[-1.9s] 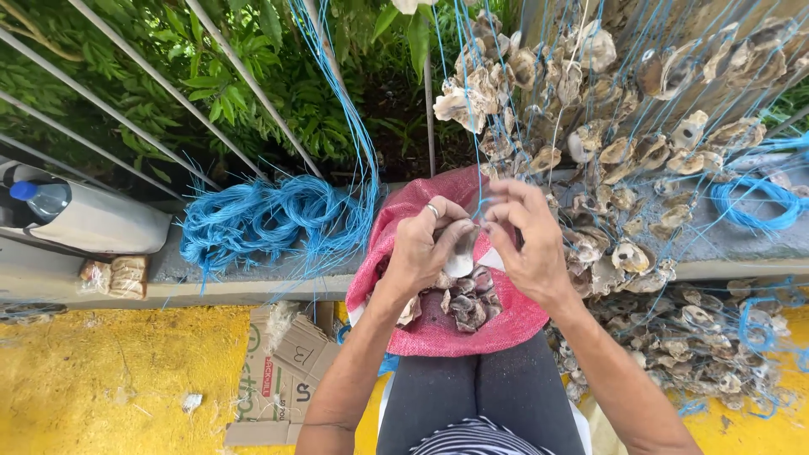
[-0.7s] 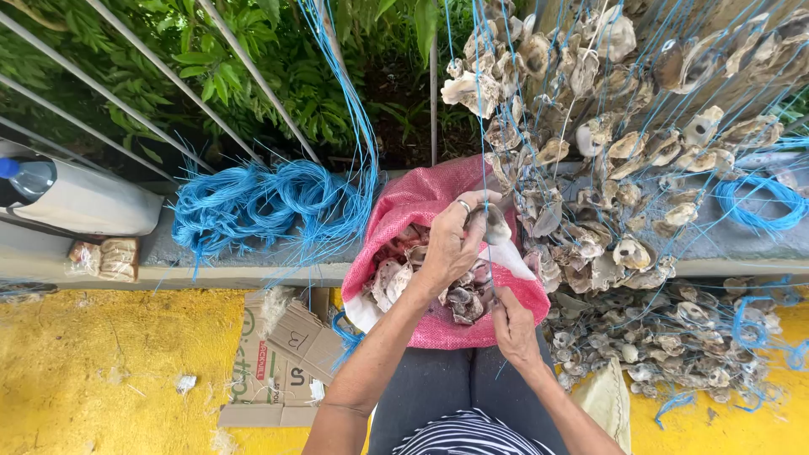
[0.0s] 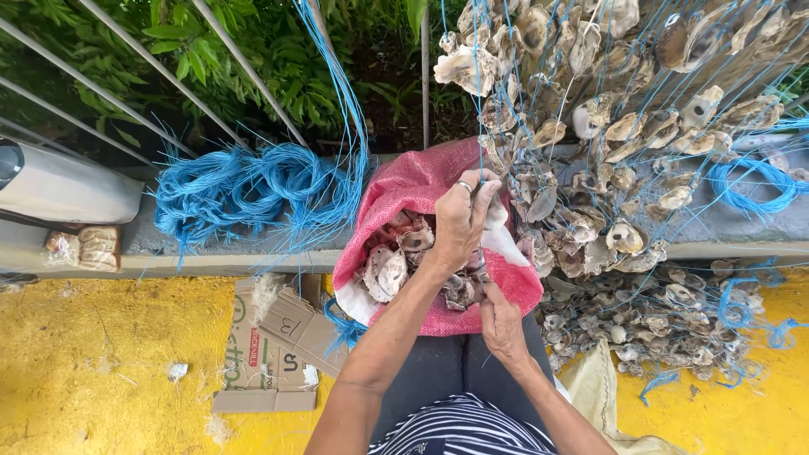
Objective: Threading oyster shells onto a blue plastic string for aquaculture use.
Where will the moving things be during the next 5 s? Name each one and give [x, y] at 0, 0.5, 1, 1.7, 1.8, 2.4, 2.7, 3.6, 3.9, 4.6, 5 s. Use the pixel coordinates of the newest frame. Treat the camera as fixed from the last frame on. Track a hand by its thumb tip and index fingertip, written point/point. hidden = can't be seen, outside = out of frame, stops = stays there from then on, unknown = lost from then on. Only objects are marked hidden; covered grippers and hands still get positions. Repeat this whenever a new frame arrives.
white oyster shell: [493, 210] [453, 209] [421, 185] stops
blue plastic string: [482, 171] [473, 238] [464, 209] [471, 216] [474, 221] [473, 221] [467, 224] [469, 216] stops
left hand: [495, 183]/[493, 179] [460, 196]/[450, 179] [438, 278]/[445, 270] [432, 287]/[443, 268] [428, 288]/[435, 266] [423, 285]/[429, 267] [426, 287]/[424, 280] [422, 287]/[427, 283] [423, 272]/[435, 262] [450, 295]/[456, 291] [448, 304]/[452, 293]
right hand: [487, 298]/[478, 291] [484, 288]/[473, 286] [493, 258]/[481, 256] [499, 264]/[484, 263] [501, 264]/[487, 263] [495, 275]/[481, 273] [496, 274]/[481, 273] [500, 271]/[487, 271] [498, 272]/[487, 269] [493, 278]/[485, 273] [494, 279]/[485, 272]

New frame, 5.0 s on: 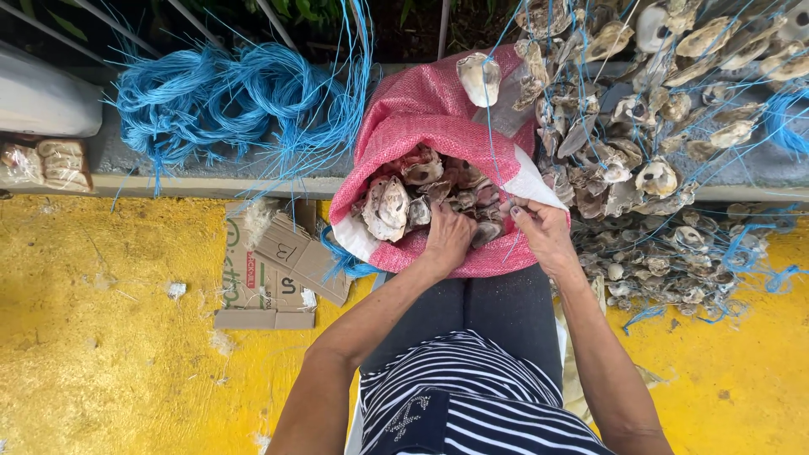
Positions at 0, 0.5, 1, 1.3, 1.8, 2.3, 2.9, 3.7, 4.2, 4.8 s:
blue plastic string: [490, 136] [486, 140] [485, 141] [485, 141] [491, 140] [557, 117] [525, 131] [478, 178] [462, 185] [457, 184]
flat grey oyster shell: hidden hidden hidden hidden [461, 210] [458, 212] [463, 222] [441, 252] stops
left hand: [458, 236]/[462, 224] [464, 234]/[460, 231] [464, 202]/[468, 191] [457, 193]/[462, 182] [457, 191]/[455, 189] [455, 209]/[457, 182] [464, 217]/[468, 194] [449, 238]/[456, 238] [448, 234]/[455, 239] [446, 235]/[447, 230]
right hand: [514, 212]/[505, 204] [511, 214]/[502, 208] [511, 215]/[502, 209] [511, 216]/[501, 212] [510, 240]/[501, 244] [541, 215]/[521, 216] [502, 222]/[492, 220] [476, 234]/[465, 230] [480, 252]/[473, 233] [471, 233]/[466, 219]

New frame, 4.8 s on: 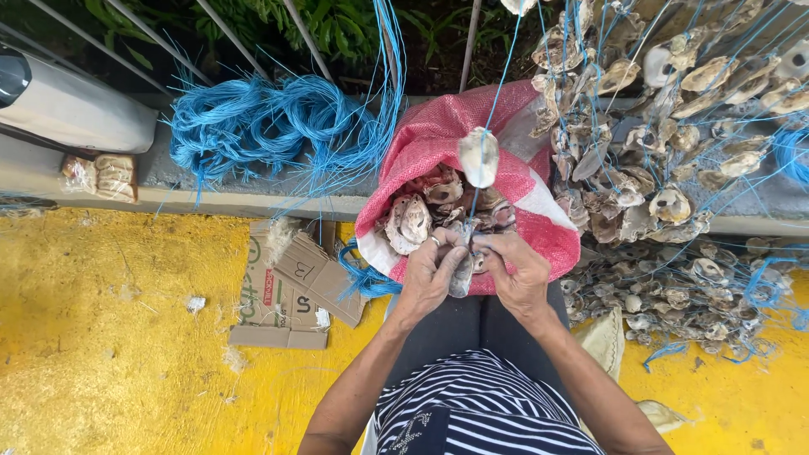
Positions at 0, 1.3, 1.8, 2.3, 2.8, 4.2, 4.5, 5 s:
blue plastic string: [474, 202] [503, 210] [521, 213] [517, 206] [517, 198] [522, 184] [510, 162] [513, 165]
flat grey oyster shell: [461, 269] [484, 280] [507, 238] [505, 232] [505, 228] hidden [498, 185] [498, 185]
left hand: [462, 250]/[463, 246] [494, 259]/[490, 252] [489, 241]/[489, 230] [498, 231]/[502, 213] [500, 230]/[502, 210] [469, 182]/[472, 178] [470, 252]/[478, 241] [457, 223]/[464, 213]
right hand: [486, 248]/[481, 234] [501, 257]/[503, 246] [522, 263]/[525, 255] [516, 269]/[515, 265] [515, 264]/[505, 254] [518, 253]/[505, 256] [523, 222]/[512, 219] [533, 219]/[523, 214]

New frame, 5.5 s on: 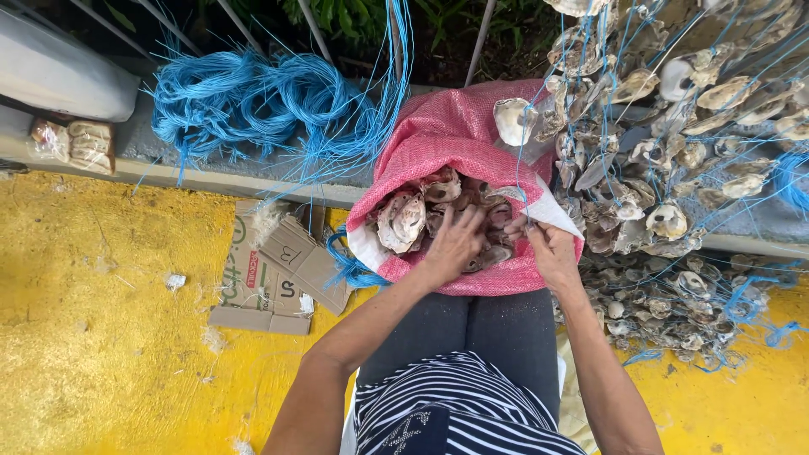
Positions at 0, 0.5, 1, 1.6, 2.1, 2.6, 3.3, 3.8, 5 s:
blue plastic string: [518, 167] [514, 166] [508, 169] [511, 164] [511, 164] [538, 160] [528, 171] [521, 174] [511, 167]
small mottled oyster shell: hidden [471, 216] [473, 217] [458, 221] [466, 235] [469, 240] [472, 245] [471, 267] [469, 304]
left hand: [467, 247]/[476, 241] [474, 225]/[463, 201] [459, 221]/[469, 209] [466, 226]/[457, 212] [471, 235]/[468, 223] [474, 237]/[471, 219] [474, 247]/[473, 224] [480, 257]/[477, 250] [475, 263]/[475, 259]
right hand: [529, 224]/[516, 220] [532, 222]/[518, 216] [517, 235]/[509, 229] [527, 229]/[519, 226] [524, 246]/[517, 241] [520, 245]/[515, 239] [502, 257]/[497, 249] [499, 256]/[495, 247] [485, 265]/[489, 257]

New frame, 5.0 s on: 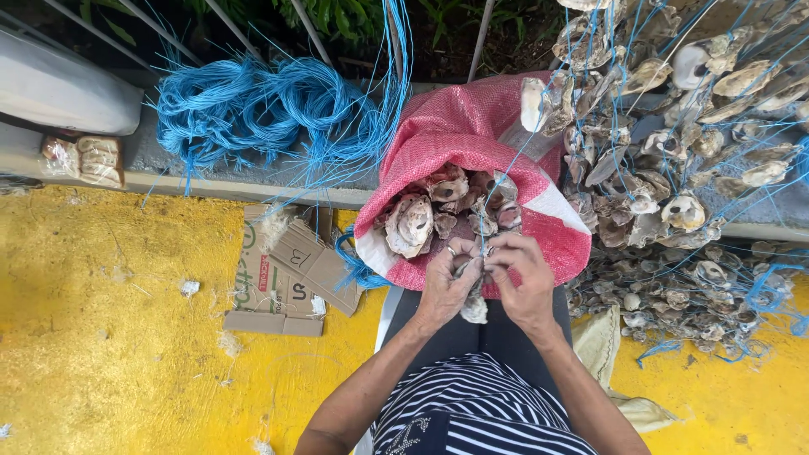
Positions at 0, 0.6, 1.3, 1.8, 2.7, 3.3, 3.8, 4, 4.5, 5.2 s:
blue plastic string: [512, 164] [510, 180] [521, 170] [515, 171] [521, 170] [529, 172] [535, 167] [544, 170] [527, 181] [514, 159]
small mottled oyster shell: [474, 305] [482, 297] [481, 274] [494, 254] [493, 258] [496, 247] [516, 269] [508, 263] [500, 253] [490, 240]
left hand: [479, 262]/[479, 259] [486, 263]/[489, 257] [493, 264]/[486, 241] [487, 248]/[492, 237] [488, 255]/[491, 244] [478, 239]/[484, 233] [500, 265]/[490, 261] [503, 260]/[503, 252] [483, 245]/[488, 229] [486, 240]/[487, 227]
right hand: [489, 265]/[492, 257] [501, 250]/[501, 245] [502, 253]/[500, 245] [505, 245]/[499, 243] [502, 246]/[498, 242] [520, 247]/[516, 231] [526, 247]/[524, 229] [533, 251]/[530, 230] [521, 247]/[521, 235] [495, 226]/[494, 217]

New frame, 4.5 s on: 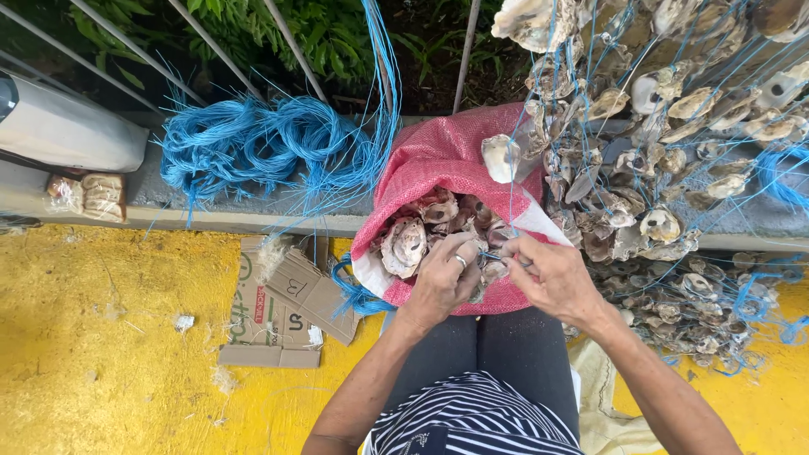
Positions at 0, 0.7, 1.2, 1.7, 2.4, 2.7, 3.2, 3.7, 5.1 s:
blue plastic string: [511, 202] [498, 183] [501, 187] [499, 188] [509, 177] [479, 185] [487, 188] [501, 198] [513, 229]
small mottled oyster shell: [489, 270] [480, 258] [483, 270] [484, 265] [481, 265] [479, 262] [472, 262] hidden hidden
left hand: [474, 263]/[477, 247] [476, 258]/[476, 246] [477, 253]/[477, 241] [474, 253]/[475, 245] [474, 242]/[470, 234] [475, 237]/[470, 234] [470, 239]/[467, 232] [461, 237]/[461, 225] [468, 297]/[475, 286]
right hand: [508, 263]/[508, 252] [484, 246]/[483, 237] [487, 255]/[486, 243] [489, 250]/[487, 241] [488, 243]/[488, 231] [486, 241]/[485, 235] [482, 239]/[482, 233] [480, 246]/[478, 232] [525, 308]/[507, 289]

